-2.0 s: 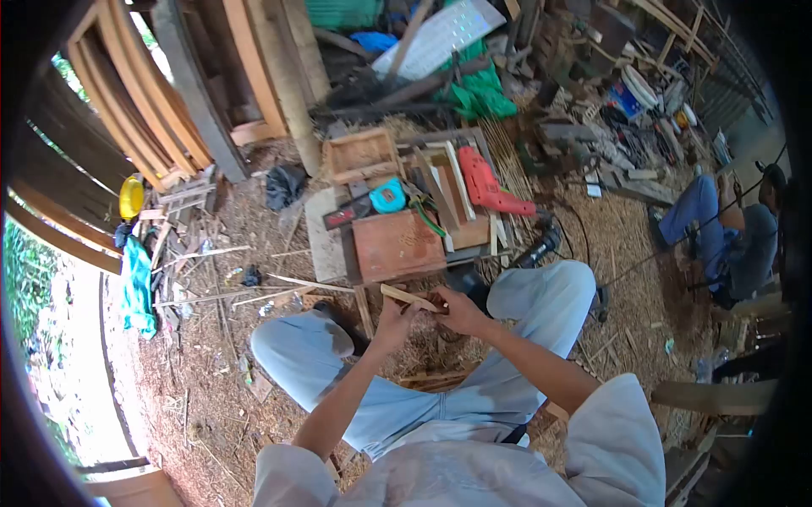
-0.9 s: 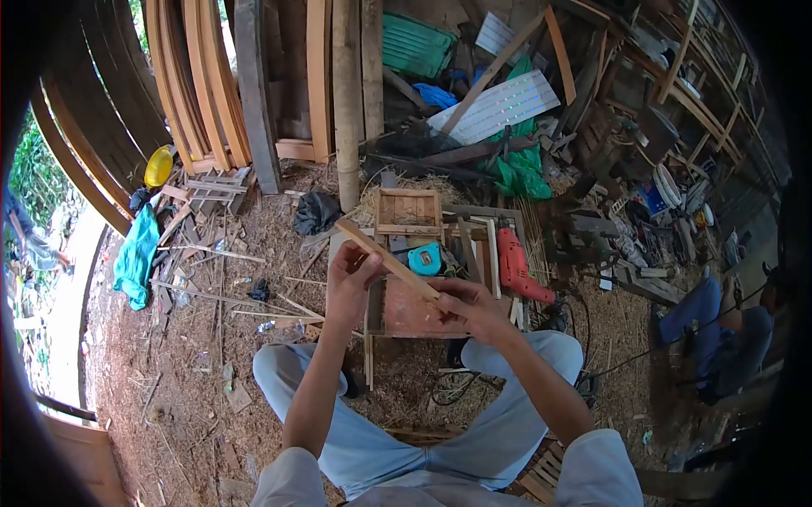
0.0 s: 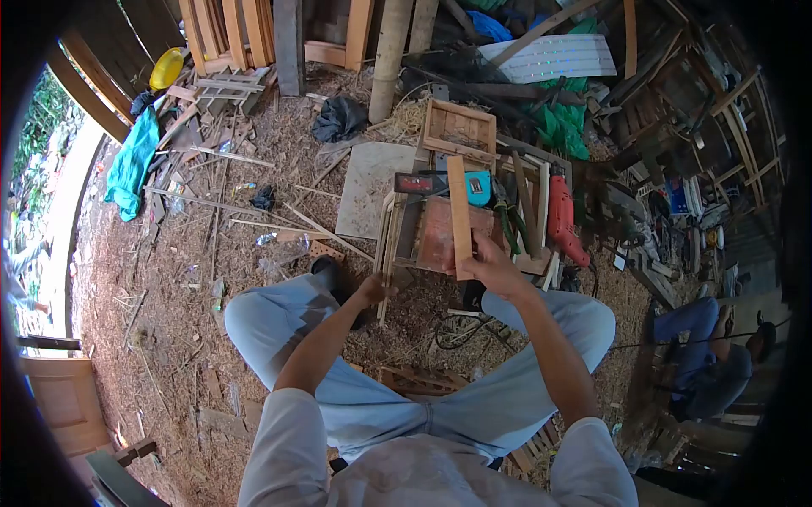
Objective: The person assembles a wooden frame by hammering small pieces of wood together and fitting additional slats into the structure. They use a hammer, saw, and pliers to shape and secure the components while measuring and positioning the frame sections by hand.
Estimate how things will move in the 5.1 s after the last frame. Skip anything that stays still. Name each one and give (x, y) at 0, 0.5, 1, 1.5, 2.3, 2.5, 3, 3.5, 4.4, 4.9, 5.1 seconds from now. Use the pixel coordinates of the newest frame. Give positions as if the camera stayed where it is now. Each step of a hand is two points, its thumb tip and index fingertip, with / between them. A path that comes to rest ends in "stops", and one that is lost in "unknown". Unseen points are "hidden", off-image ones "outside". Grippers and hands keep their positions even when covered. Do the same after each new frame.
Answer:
short wooden slat: (459, 215) (456, 212) (437, 224) (471, 192) (514, 185) (506, 184) (540, 196) (492, 195) (484, 209) (478, 217) (473, 219)
three-sided wooden frame: (390, 253) (360, 265) (330, 172) (397, 132) (452, 133) (448, 135) (468, 155) (439, 180) stops
four-sided wooden frame: (382, 251) (339, 261) (320, 201) (320, 143) (370, 184) (368, 197) (406, 162) (430, 186) (444, 186) stops
left hand: (396, 284)/(393, 273) (323, 239)/(333, 245) (228, 261)/(251, 247) (277, 203)/(305, 198) (384, 224)/(384, 227) (351, 215)/(357, 218) (320, 186)/(338, 187) (372, 204)/(377, 199) (380, 210)/(378, 200) stops
right hand: (460, 260)/(452, 233) (455, 248)/(452, 248) (415, 273)/(417, 260) (453, 234)/(452, 228) (488, 218)/(489, 213) (484, 218)/(485, 213) (528, 240)/(533, 230) (495, 245)/(502, 228) (499, 242)/(504, 228) (497, 251)/(503, 232) (498, 253)/(503, 229)

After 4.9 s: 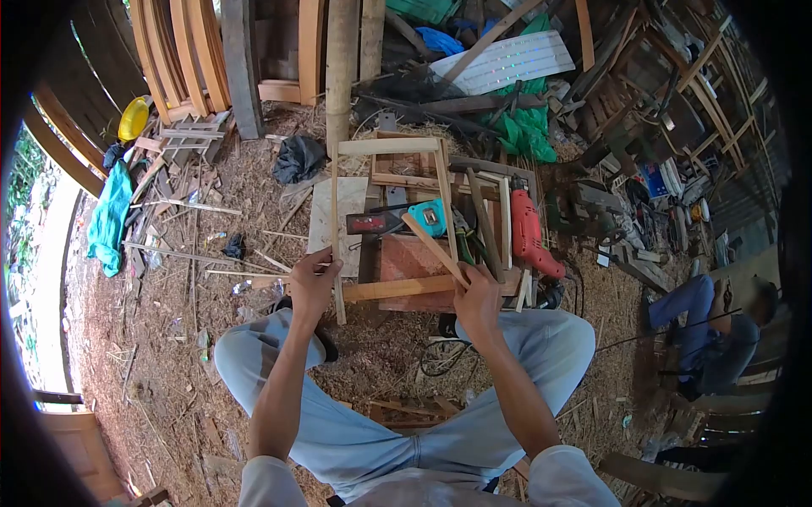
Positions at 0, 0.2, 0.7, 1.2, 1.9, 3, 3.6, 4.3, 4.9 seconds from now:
short wooden slat: (435, 250) (429, 252) (434, 251) (430, 256) (432, 267) (425, 272) (425, 272) (427, 269) (440, 260)
left hand: (339, 260)/(331, 246) (338, 261)/(329, 249) (339, 265)/(328, 254) (338, 263)/(328, 253) (337, 282)/(331, 273) (337, 277)/(329, 271) (338, 278)/(329, 269) (335, 278)/(329, 268) (346, 294)/(334, 268)
right hand: (459, 282)/(463, 261) (461, 283)/(463, 258) (462, 282)/(462, 258) (461, 285)/(463, 259) (463, 294)/(467, 275) (462, 301)/(464, 277) (461, 303)/(464, 275) (460, 291)/(464, 276) (454, 289)/(466, 276)

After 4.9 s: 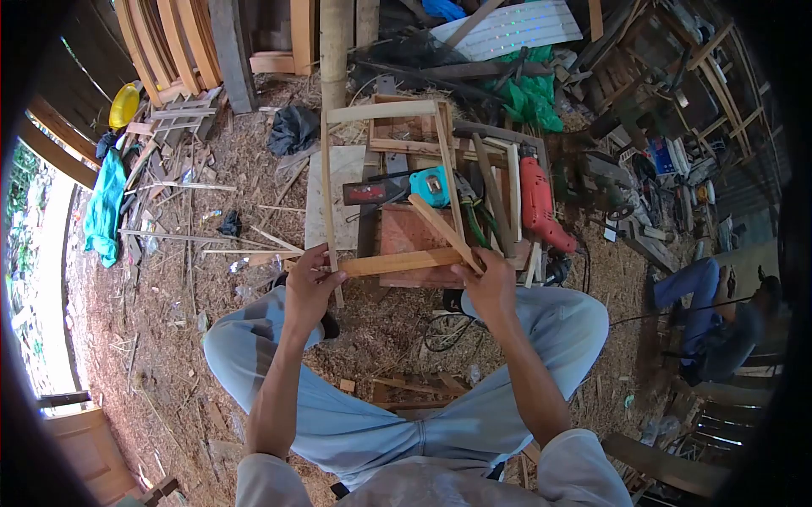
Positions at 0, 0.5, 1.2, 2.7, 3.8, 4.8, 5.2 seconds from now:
short wooden slat: (445, 232) (429, 226) (448, 265) (392, 263) (412, 259) (408, 261) (400, 260)
three-sided wooden frame: (390, 195) (387, 193) (390, 191) (386, 196) (394, 192) (407, 194) (398, 191)
left hand: (343, 271)/(330, 243) (341, 267)/(327, 242) (337, 266)/(327, 245) (335, 266)/(330, 260) (358, 259)/(341, 235) (448, 263)/(453, 242) (445, 262)/(451, 240)
right hand: (460, 264)/(473, 249) (448, 264)/(438, 266) (443, 286)/(432, 277) (426, 266)/(419, 240) (481, 268)/(487, 249) (471, 270)/(473, 257) (464, 259)/(468, 250)

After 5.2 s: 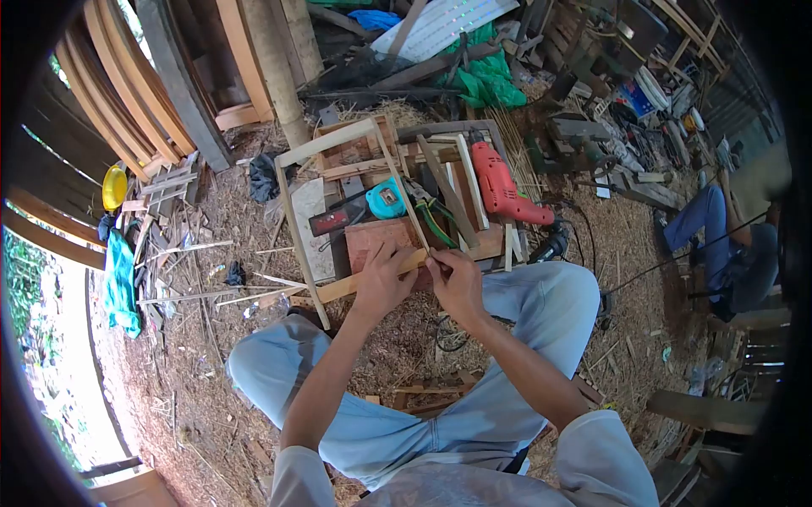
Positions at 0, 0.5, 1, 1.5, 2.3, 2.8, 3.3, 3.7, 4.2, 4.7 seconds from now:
short wooden slat: (369, 275) (384, 270) (371, 273) (372, 275) (372, 277) (387, 272) (376, 274) (376, 274) (373, 283) (373, 285)
three-sided wooden frame: (351, 213) (348, 214) (348, 214) (349, 216) (351, 212) (350, 206) (350, 200) (351, 195) (347, 208) (347, 209)
four-sided wooden frame: (354, 217) (352, 218) (352, 218) (353, 220) (354, 216) (352, 208) (352, 203) (352, 198) (350, 210) (349, 211)
left hand: (413, 267)/(412, 245) (372, 256)/(351, 236) (318, 299)/(315, 291) (321, 298)/(312, 291) (413, 272)/(412, 244) (394, 234)/(385, 204) (366, 133)/(369, 113) stops
right hand: (429, 260)/(432, 250) (425, 250)/(434, 249) (424, 247)/(434, 245) (432, 247)/(439, 246) (437, 273)/(440, 257) (439, 273)/(440, 258) (439, 276)/(441, 261) stops

